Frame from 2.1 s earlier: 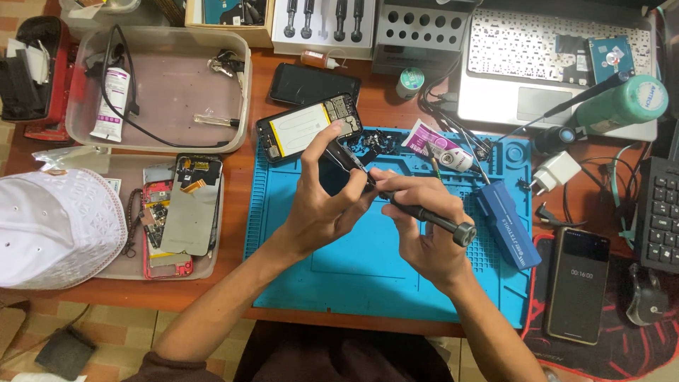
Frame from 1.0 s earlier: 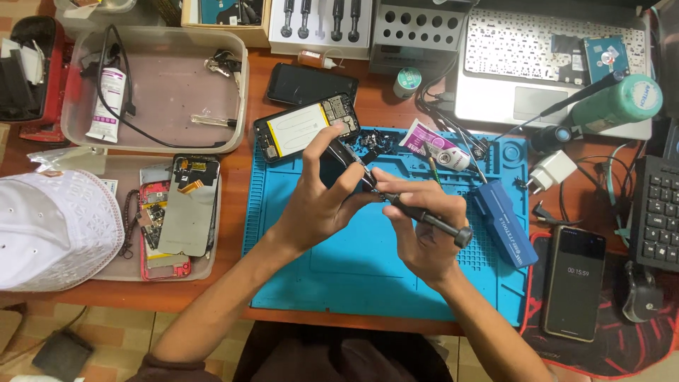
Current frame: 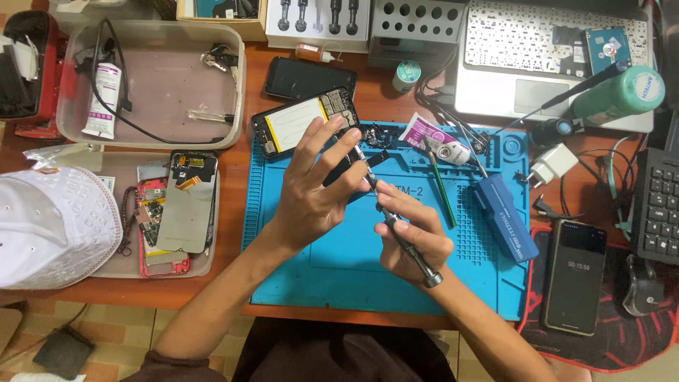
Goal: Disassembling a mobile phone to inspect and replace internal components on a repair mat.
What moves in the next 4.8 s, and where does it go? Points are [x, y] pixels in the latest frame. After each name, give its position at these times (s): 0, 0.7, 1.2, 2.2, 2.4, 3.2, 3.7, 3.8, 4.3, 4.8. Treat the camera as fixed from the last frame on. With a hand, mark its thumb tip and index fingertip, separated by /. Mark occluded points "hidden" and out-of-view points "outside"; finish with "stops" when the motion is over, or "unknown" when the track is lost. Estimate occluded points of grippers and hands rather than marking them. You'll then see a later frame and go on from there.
black precision screwdriver: [407, 244] [433, 216] [406, 245] [380, 244] [379, 243] [369, 238] [362, 234] [370, 234] [407, 165] [386, 184]
black-edged silver phone frame: [360, 162] [361, 164] [358, 161] [346, 170] [345, 167] [330, 162] [321, 157] [319, 158] [315, 154] [312, 147]
phone display panel with flex cable: [338, 172] [339, 168] [336, 169] hidden hidden hidden hidden [291, 152] [286, 149] [285, 128]
left hand: [375, 182]/[370, 165] [369, 182]/[369, 170] [365, 182]/[368, 169] [364, 178]/[347, 167] [364, 179]/[345, 168] [349, 164]/[323, 163] [332, 147]/[296, 159] [325, 144]/[289, 157] [318, 145]/[291, 154] [302, 126]/[294, 103]
right hand: [376, 228]/[391, 223] [391, 208]/[407, 198] [373, 228]/[389, 223] [345, 225]/[362, 220] [343, 226]/[359, 222] [338, 221]/[349, 219] [333, 222]/[342, 219] [337, 221]/[347, 218] [397, 170]/[386, 180] [352, 196]/[367, 192]

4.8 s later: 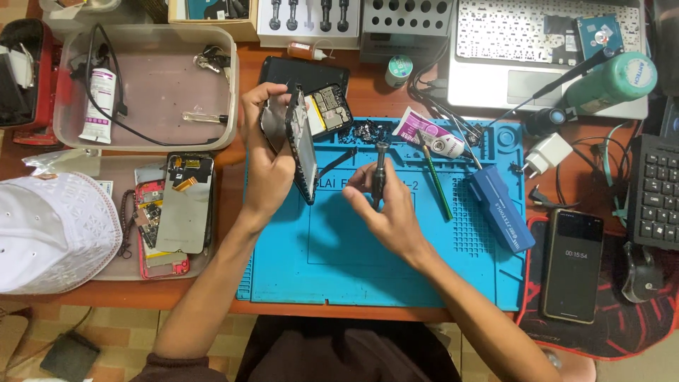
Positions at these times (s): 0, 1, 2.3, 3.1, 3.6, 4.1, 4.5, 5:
black precision screwdriver: [379, 178] [389, 181] [424, 174] [472, 147] [454, 150] [448, 152] [443, 154] [443, 152]
black-edged silver phone frame: [302, 143] [309, 140] [347, 118] [482, 69] [437, 83] [421, 81] [415, 83] [412, 85]
phone display panel with flex cable: [275, 125] hidden [296, 136] [307, 138] [247, 96] [285, 85] [291, 97] [297, 118]
left hand: [292, 123]/[283, 100] [329, 150]/[319, 106] [340, 161]/[344, 144] [353, 171]/[351, 129] [293, 124]/[282, 98] [281, 126]/[280, 100] [255, 98]/[263, 89] [256, 101]/[268, 100]
right hand: [346, 191]/[361, 186] [340, 201]/[373, 148] [356, 204]/[405, 185] [445, 164]/[452, 133] [423, 167]/[433, 146] [412, 169]/[430, 151] [406, 169]/[425, 152] [402, 168]/[421, 151]

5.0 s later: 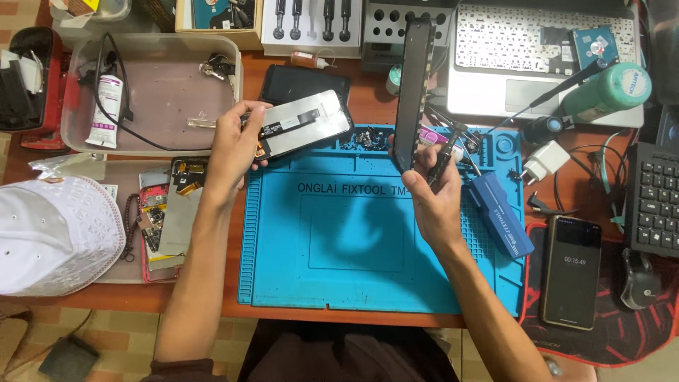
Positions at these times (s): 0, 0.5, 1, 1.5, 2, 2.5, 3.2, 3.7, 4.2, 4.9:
black precision screwdriver: [443, 158] [438, 158] [438, 158] [439, 157] [442, 157] [428, 191] [424, 188] [424, 192] stops
phone display panel with flex cable: [301, 124] [300, 124] [303, 123] [301, 101] [238, 84] [270, 100] [297, 89] [308, 119] [308, 120] [269, 130]
left hand: [261, 108]/[273, 107] [296, 162]/[272, 102] [291, 161]/[272, 116] [304, 144]/[263, 97] [243, 112]/[247, 101] [281, 147]/[278, 78] [297, 122]/[300, 84] [308, 146]/[313, 109] [311, 149]/[315, 113] [329, 150]/[324, 105]
right hand: [404, 174]/[423, 158] [404, 172]/[422, 160] [401, 173]/[419, 159] [405, 174]/[424, 159] [406, 174]/[423, 160] [444, 166]/[408, 132] [432, 167]/[403, 131] [427, 170]/[406, 128] stops

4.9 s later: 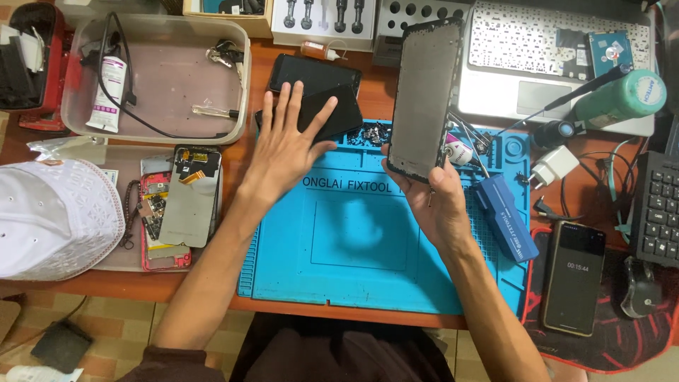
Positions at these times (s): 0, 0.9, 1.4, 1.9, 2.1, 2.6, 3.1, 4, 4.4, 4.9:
black precision screwdriver: [433, 194] [403, 178] [410, 174] [391, 175] [389, 177] stops
black-edged silver phone frame: [425, 100] [352, 132] [338, 128] [322, 131] [321, 133] [326, 137] [354, 143] [323, 119] [306, 112] [314, 116]
blue rotary glue remover tool: [507, 216] [507, 216] [507, 216] [507, 216] [507, 216] [507, 216] [507, 216] [456, 180] [435, 187] [427, 192]
left hand: [338, 145]/[335, 99] [333, 144]/[369, 116] [331, 127]/[330, 104] [326, 118]/[331, 109] [317, 121]/[332, 108] [314, 122]/[344, 117] [332, 126]/[374, 134] [287, 106]/[339, 106] [270, 100]/[322, 99] [281, 99]/[327, 102]
right hand: [439, 171]/[414, 129] [360, 201]/[399, 190] [381, 174]/[395, 183] [376, 176]/[388, 181] [380, 177]/[386, 166] [380, 179]/[386, 163] [420, 170]/[435, 152] [426, 195]/[445, 153] [413, 200]/[424, 157] [406, 208]/[416, 171]

